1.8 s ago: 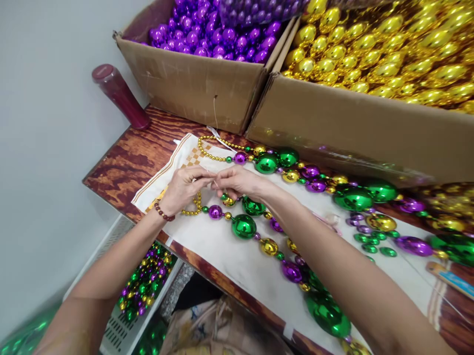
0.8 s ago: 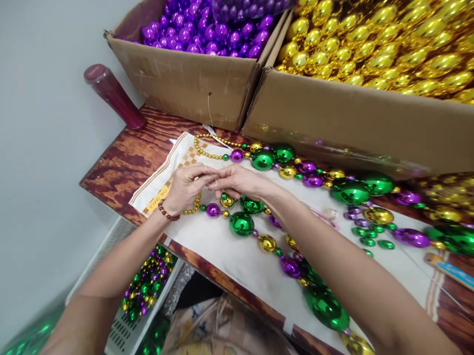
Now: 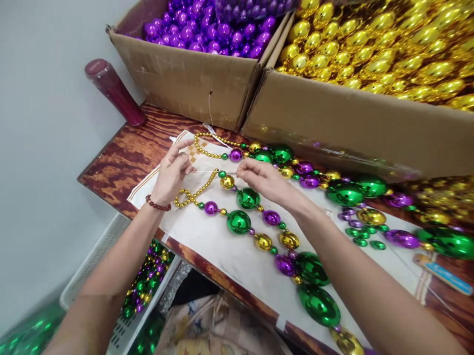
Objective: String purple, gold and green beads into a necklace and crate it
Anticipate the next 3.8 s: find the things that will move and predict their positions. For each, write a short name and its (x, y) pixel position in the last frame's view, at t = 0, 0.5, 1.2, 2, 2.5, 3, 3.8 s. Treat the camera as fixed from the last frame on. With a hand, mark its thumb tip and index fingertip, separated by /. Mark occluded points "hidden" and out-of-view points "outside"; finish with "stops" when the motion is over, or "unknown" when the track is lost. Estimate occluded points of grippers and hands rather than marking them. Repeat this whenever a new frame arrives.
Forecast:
purple, gold and green bead necklace: (267, 230) (268, 231) (290, 271) hidden hidden hidden hidden
left hand: (193, 156)/(197, 144) (206, 183)/(205, 188) (247, 137)/(235, 170) unknown
right hand: (236, 172)/(242, 176) (241, 194)/(242, 198) (379, 196)/(327, 207) unknown

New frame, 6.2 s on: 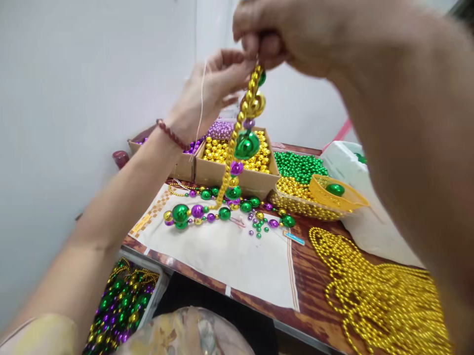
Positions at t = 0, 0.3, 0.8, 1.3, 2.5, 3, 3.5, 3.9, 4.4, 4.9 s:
purple, gold and green bead necklace: hidden (216, 213) (229, 229) (229, 233) (226, 236) (231, 235) (228, 240) (229, 240) (226, 242) (221, 240)

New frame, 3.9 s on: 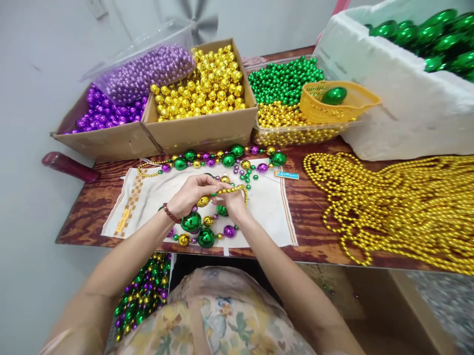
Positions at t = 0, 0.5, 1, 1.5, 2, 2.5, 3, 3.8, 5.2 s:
left hand: (221, 188)/(216, 189) (204, 194)/(199, 196) (197, 192)/(194, 196) (199, 190)/(195, 195) (193, 181)/(191, 183) (197, 182)/(193, 178) (202, 184)/(196, 186) (202, 189)/(196, 187) (194, 179)/(190, 181)
right hand: (214, 189)/(214, 186) (212, 187)/(209, 190) (204, 193)/(197, 193) (199, 194)/(198, 193) (202, 188)/(206, 192) (213, 182)/(212, 187) (202, 171)/(198, 168) (205, 186)/(204, 190) (238, 176)/(236, 179)

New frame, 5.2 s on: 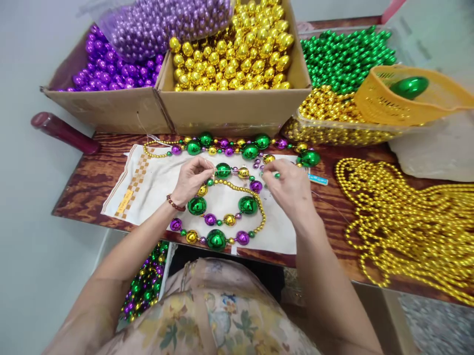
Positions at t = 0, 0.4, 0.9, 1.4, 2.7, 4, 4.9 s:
left hand: (217, 170)/(210, 171) (223, 172)/(214, 173) (210, 166)/(202, 168) (221, 165)/(212, 166) (218, 171)/(209, 171) (212, 168)/(208, 173) (207, 163)/(199, 167)
right hand: (267, 174)/(262, 176) (225, 175)/(221, 179) (238, 188)/(239, 197) (245, 181)/(244, 190) (218, 175)/(212, 178) (211, 169)/(210, 172) (250, 190)/(251, 192)

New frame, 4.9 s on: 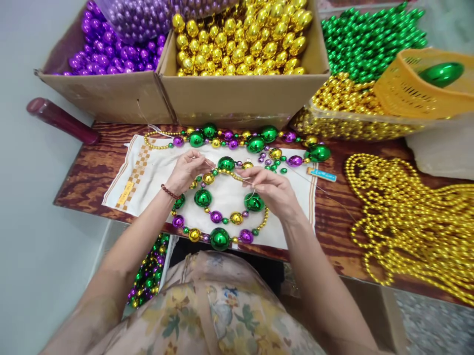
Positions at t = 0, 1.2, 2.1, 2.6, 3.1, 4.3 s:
left hand: (210, 156)/(200, 160) (222, 161)/(214, 161) (217, 170)/(207, 170) (209, 160)/(200, 163) (214, 155)/(207, 156) (216, 153)/(208, 154)
right hand: (254, 185)/(255, 187) (279, 158)/(275, 161) (257, 162)/(251, 162) (245, 167)/(245, 166) (260, 160)/(259, 158) (216, 174)/(223, 181)

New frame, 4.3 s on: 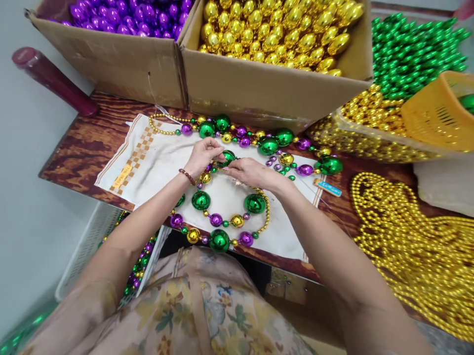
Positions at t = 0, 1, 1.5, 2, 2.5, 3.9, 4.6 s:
purple, gold and green bead necklace: (221, 205) (249, 220) (249, 220) (224, 207) (225, 211) (224, 189) (225, 188)
pink thread snips: (227, 167) (302, 204) (302, 204) (302, 204) (302, 204) hidden hidden
blue lighter: (329, 187) (329, 187) (327, 186) (298, 174) (247, 179) (251, 125) hidden
left hand: (228, 149)/(220, 148) (345, 330)/(345, 337) (309, 278)/(314, 272) (210, 185)/(206, 179) (209, 187)/(211, 174) (230, 131)/(224, 130) (227, 129)/(222, 132)
right hand: (224, 171)/(230, 179) (356, 216)/(346, 209) (336, 191)/(331, 186) (294, 182)/(293, 178) (239, 184)/(240, 187) (242, 126)/(246, 130) (236, 119)/(239, 136)

